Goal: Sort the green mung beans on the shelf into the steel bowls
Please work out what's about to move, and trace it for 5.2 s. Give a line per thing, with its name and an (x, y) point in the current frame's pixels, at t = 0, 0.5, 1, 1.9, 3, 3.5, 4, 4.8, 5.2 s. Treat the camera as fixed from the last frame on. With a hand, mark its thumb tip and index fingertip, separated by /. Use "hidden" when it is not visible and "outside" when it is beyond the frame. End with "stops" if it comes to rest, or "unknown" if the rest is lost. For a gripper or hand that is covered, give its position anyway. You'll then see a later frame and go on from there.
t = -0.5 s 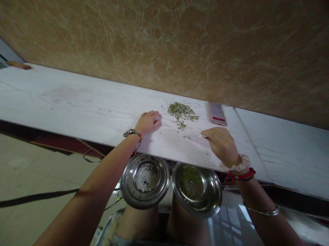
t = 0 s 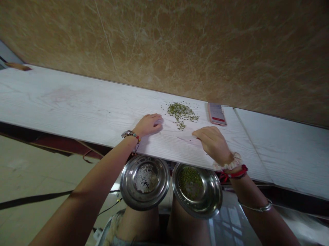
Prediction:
clear plastic scraper: (190, 138) (201, 135) (193, 141) (213, 143) (193, 155) (204, 142) (195, 128) (202, 137) (199, 138)
left hand: (159, 125)/(162, 120) (165, 136)/(169, 130) (167, 138)/(170, 129) (168, 139)/(170, 131) (167, 139)/(170, 131) (168, 138)/(169, 128) stops
right hand: (198, 136)/(189, 137) (211, 133)/(203, 133) (204, 140)/(195, 139) (222, 145)/(216, 143) (206, 156)/(194, 156) (217, 143)/(208, 141) (203, 126)/(196, 126) (212, 135)/(202, 135) (209, 138)/(202, 137)

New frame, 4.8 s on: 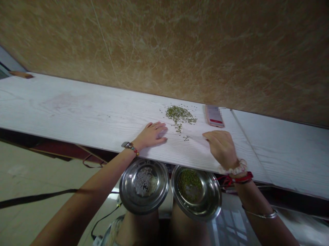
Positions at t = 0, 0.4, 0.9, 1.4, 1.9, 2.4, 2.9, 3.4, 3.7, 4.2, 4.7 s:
clear plastic scraper: (199, 139) (196, 140) (203, 142) (197, 138) (193, 144) (191, 143) (194, 141) (194, 135) (195, 141) (190, 138) (192, 137)
right hand: (208, 137)/(199, 137) (206, 140)/(198, 139) (214, 142)/(207, 141) (206, 138)/(199, 137) (204, 143)/(194, 142) (201, 143)/(192, 142) (206, 142)/(197, 140) (203, 135)/(196, 133) (205, 141)/(197, 140) (200, 138)/(193, 137) (203, 137)/(195, 136)

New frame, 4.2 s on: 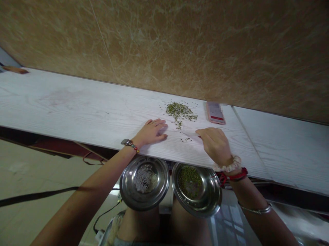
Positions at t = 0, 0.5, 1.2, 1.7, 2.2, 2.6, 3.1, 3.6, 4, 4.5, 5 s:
clear plastic scraper: (191, 135) (193, 134) (193, 136) (186, 137) (181, 136) (189, 137) (181, 137) (192, 140) (186, 145) (200, 140) (195, 155)
left hand: (166, 136)/(166, 127) (165, 136)/(167, 128) (165, 136)/(167, 128) (165, 136)/(167, 127) (160, 128)/(164, 122) (161, 130)/(165, 124) (158, 128)/(162, 122) (157, 128)/(161, 122) (157, 128)/(161, 123) (166, 143)/(172, 136) (167, 142)/(172, 133)
right hand: (201, 135)/(194, 134) (204, 134)/(196, 133) (203, 136)/(196, 136) (199, 139)/(189, 140) (190, 134)/(182, 135) (201, 138)/(190, 136) (191, 137)/(182, 137) (203, 140)/(194, 140) (199, 142)/(189, 145) (211, 141)/(203, 139) (207, 157)/(197, 155)

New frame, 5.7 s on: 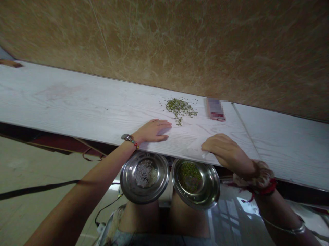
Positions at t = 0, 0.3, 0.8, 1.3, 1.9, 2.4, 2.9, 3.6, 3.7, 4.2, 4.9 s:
clear plastic scraper: (196, 150) (201, 164) (202, 139) (194, 122) (192, 123) (191, 123) (198, 132) (199, 132) (196, 132) (199, 135) (204, 139)
left hand: (169, 138)/(172, 128) (168, 137)/(172, 129) (169, 136)/(170, 125) (166, 131)/(167, 121) stops
right hand: (208, 148)/(199, 152) (214, 163)/(209, 166) (214, 141)/(206, 139) (204, 121)/(196, 120) (203, 124)/(195, 124) (200, 125)/(193, 126) (209, 133)/(201, 134) (212, 135)/(202, 134) (210, 135)/(201, 135) (211, 138)/(202, 138) (216, 142)/(206, 137)

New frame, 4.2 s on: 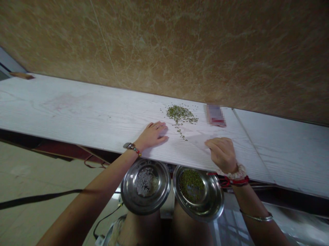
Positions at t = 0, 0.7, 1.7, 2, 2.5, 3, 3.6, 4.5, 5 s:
clear plastic scraper: (199, 142) (204, 147) (203, 146) (202, 148) (204, 151) (200, 145) (201, 146) (200, 153) (197, 153)
left hand: (167, 137)/(168, 129) (167, 138)/(168, 130) (167, 137)/(167, 129) (167, 138)/(167, 130) (166, 138)/(167, 130) (167, 138)/(167, 130) (166, 137)/(167, 130) (167, 137)/(167, 130) (168, 144)/(171, 140)
right hand: (211, 145)/(202, 145) (217, 150)/(206, 145) (218, 150)/(207, 148) (216, 152)/(205, 150) (218, 154)/(207, 153) (213, 148)/(202, 146) (213, 147)/(203, 146) (212, 152)/(204, 154) (213, 154)/(199, 153)

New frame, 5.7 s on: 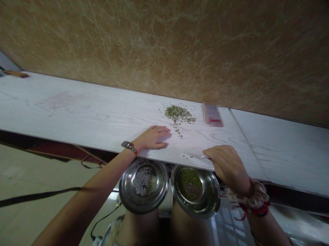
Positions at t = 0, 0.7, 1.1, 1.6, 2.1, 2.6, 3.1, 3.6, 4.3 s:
clear plastic scraper: (196, 154) (202, 153) (194, 163) (198, 160) (192, 141) (192, 141) (193, 138) (190, 137) (190, 137)
right hand: (211, 156)/(200, 155) (217, 155)/(206, 154) (206, 168)/(198, 166) (212, 163)/(201, 161) (206, 142)/(196, 140) (204, 142)/(195, 140) (202, 139)/(194, 137) stops

